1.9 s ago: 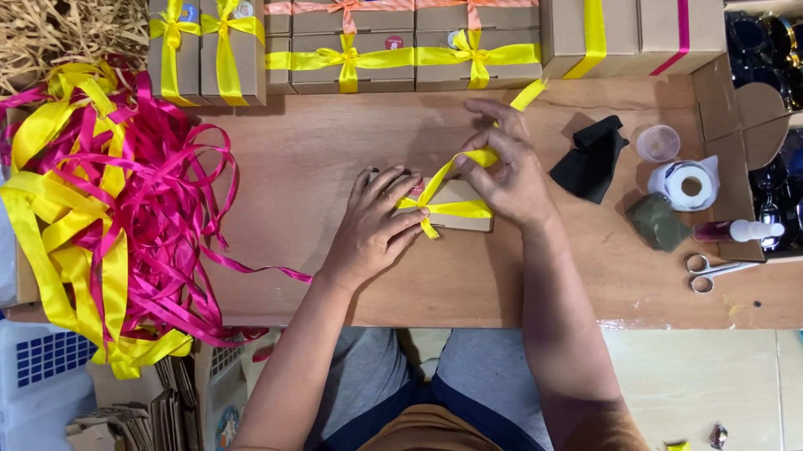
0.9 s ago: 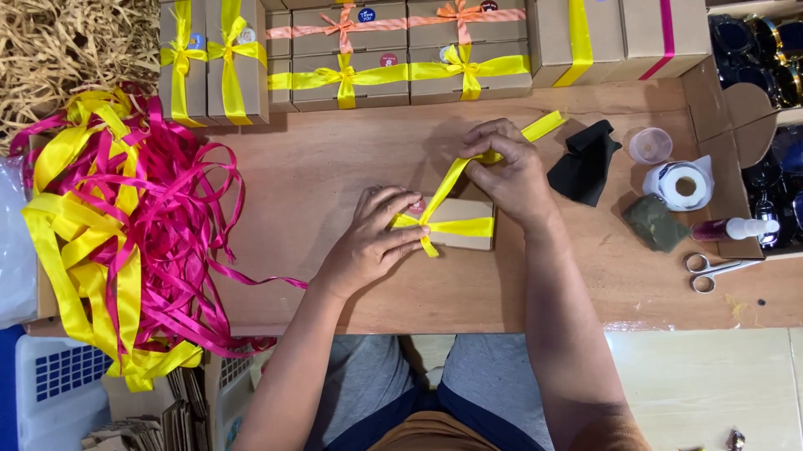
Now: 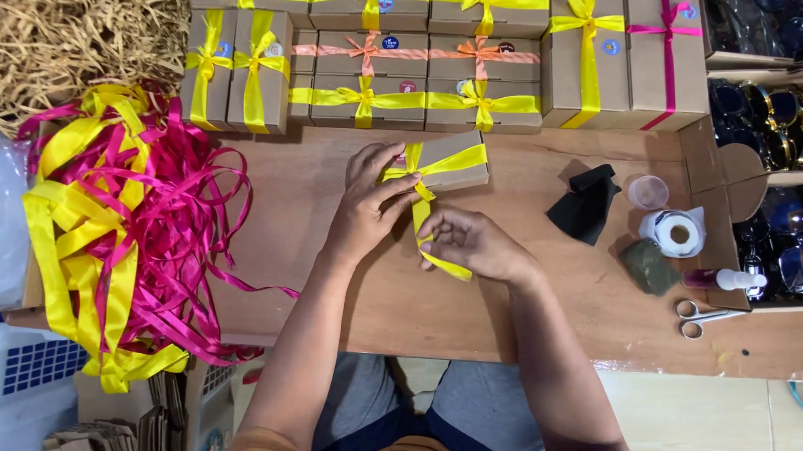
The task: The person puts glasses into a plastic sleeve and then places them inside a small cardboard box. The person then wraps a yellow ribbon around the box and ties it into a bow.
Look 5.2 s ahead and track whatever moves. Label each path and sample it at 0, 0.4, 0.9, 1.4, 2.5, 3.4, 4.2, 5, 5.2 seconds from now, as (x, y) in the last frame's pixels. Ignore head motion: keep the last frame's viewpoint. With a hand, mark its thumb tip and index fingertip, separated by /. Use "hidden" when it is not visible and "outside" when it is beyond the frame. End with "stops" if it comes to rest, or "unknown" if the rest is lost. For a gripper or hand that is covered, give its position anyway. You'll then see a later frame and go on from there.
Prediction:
small cardboard box: (435, 165) (433, 185) (438, 190) (438, 210) (433, 205) stops
yellow ribbon: (420, 185) (423, 198) (439, 197) (444, 213) (441, 208) (435, 205) stops
left hand: (419, 193)/(421, 178) (420, 206)/(422, 197) (424, 210)/(423, 204) (428, 223)/(425, 223) (423, 208)/(425, 207) stops
right hand: (421, 254)/(418, 236) (435, 257)/(419, 241) (468, 193)/(474, 184) (466, 192)/(466, 181) (465, 198)/(453, 188) (450, 205)/(445, 194) (450, 208)/(437, 198) (448, 203)/(449, 188) (443, 204)/(447, 192)

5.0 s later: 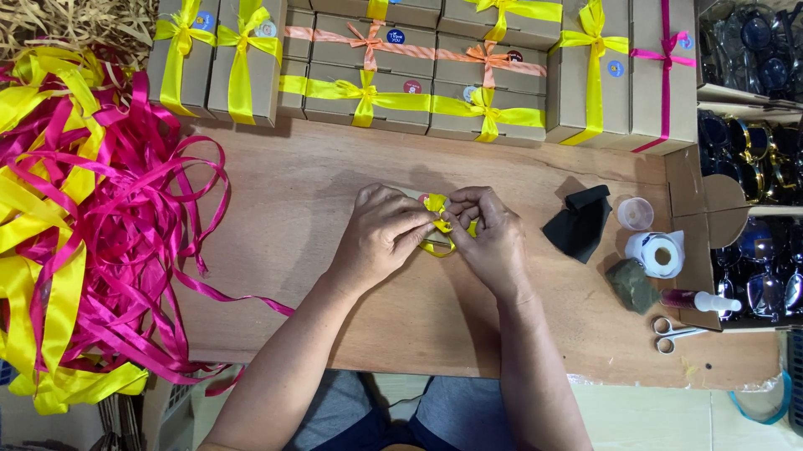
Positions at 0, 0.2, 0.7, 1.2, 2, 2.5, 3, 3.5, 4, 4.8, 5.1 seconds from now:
left hand: (431, 224)/(433, 223) (431, 227)/(433, 226) (426, 233)/(427, 233) (425, 237)/(423, 237) (428, 234)/(426, 234) (427, 225)/(426, 225) (424, 226)/(423, 222) (427, 224)/(419, 227) (416, 226)/(420, 225) stops
right hand: (450, 216)/(453, 200) (445, 217)/(451, 205) (444, 212)/(446, 202) (432, 201)/(430, 191) (451, 188)/(445, 189) (462, 226)/(459, 207) (449, 224)/(449, 229) (445, 217)/(445, 227) (449, 217)/(449, 227) (431, 236)/(434, 240) (447, 238)/(444, 223)

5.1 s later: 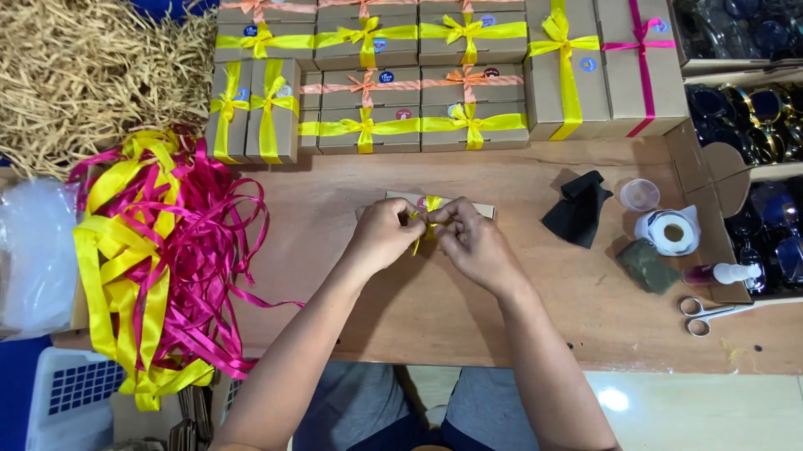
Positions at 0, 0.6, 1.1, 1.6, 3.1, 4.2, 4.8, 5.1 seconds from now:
left hand: (424, 219)/(421, 222) (418, 213)/(421, 208) (418, 216)/(415, 199) (422, 214)/(416, 204) (417, 213)/(412, 201) (419, 212)/(423, 209) (417, 223)/(412, 214) (418, 220)/(414, 219)

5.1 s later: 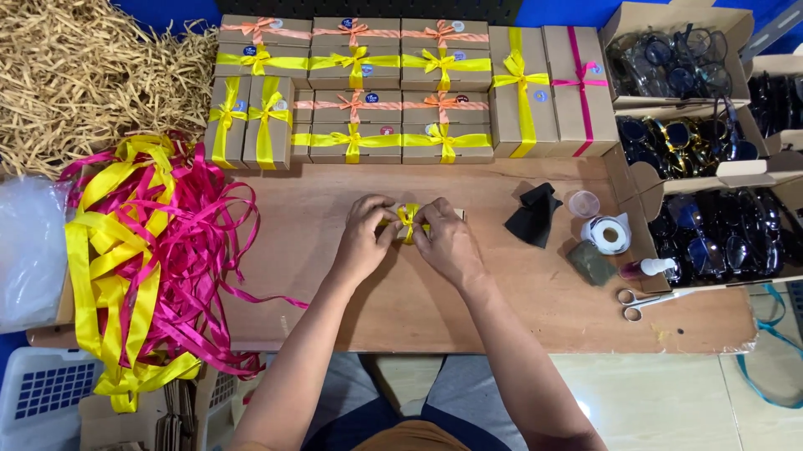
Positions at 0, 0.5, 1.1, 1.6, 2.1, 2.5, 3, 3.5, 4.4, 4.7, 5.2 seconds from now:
small cardboard box: (415, 224) (414, 236) (412, 236) (411, 235) (411, 235) (410, 235) (406, 232) (406, 231) (400, 225) stops
left hand: (398, 223)/(395, 222) (395, 240)/(390, 238) (404, 232)/(396, 233) (401, 229)/(393, 237) (394, 260)/(376, 212) (393, 261)/(378, 211) (390, 256)/(375, 209) (387, 253)/(367, 206) (377, 232)/(353, 223) (375, 233)/(354, 218) (372, 232)/(346, 206)
right hand: (419, 229)/(420, 223) (416, 242)/(419, 238) (415, 240)/(417, 237) (420, 242)/(421, 241) (400, 268)/(398, 211) (406, 264)/(399, 219) (420, 259)/(434, 202) (422, 256)/(444, 204) (428, 241)/(449, 206) (423, 246)/(447, 200) (422, 249)/(444, 201)

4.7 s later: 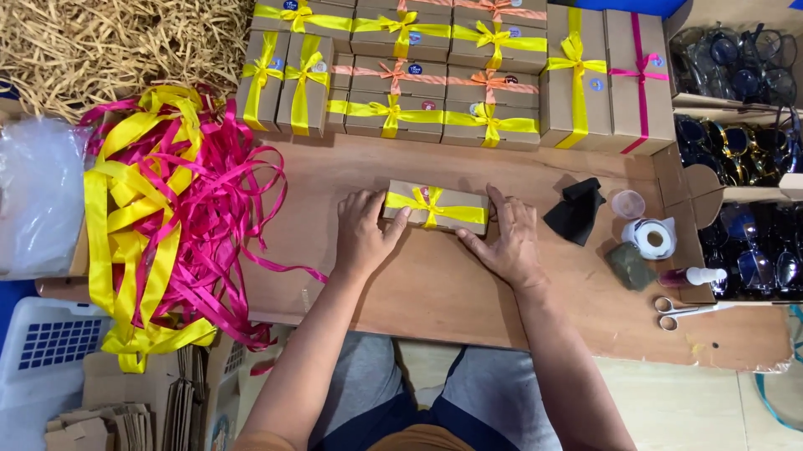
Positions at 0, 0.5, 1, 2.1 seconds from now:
small cardboard box: (435, 207) (435, 207) (436, 200) (428, 192)
yellow ribbon: (432, 207) (431, 207) (432, 202) (423, 192)
left hand: (409, 213)/(388, 195) (408, 212)/(382, 182) (400, 204)/(390, 179) (383, 196)/(359, 165)

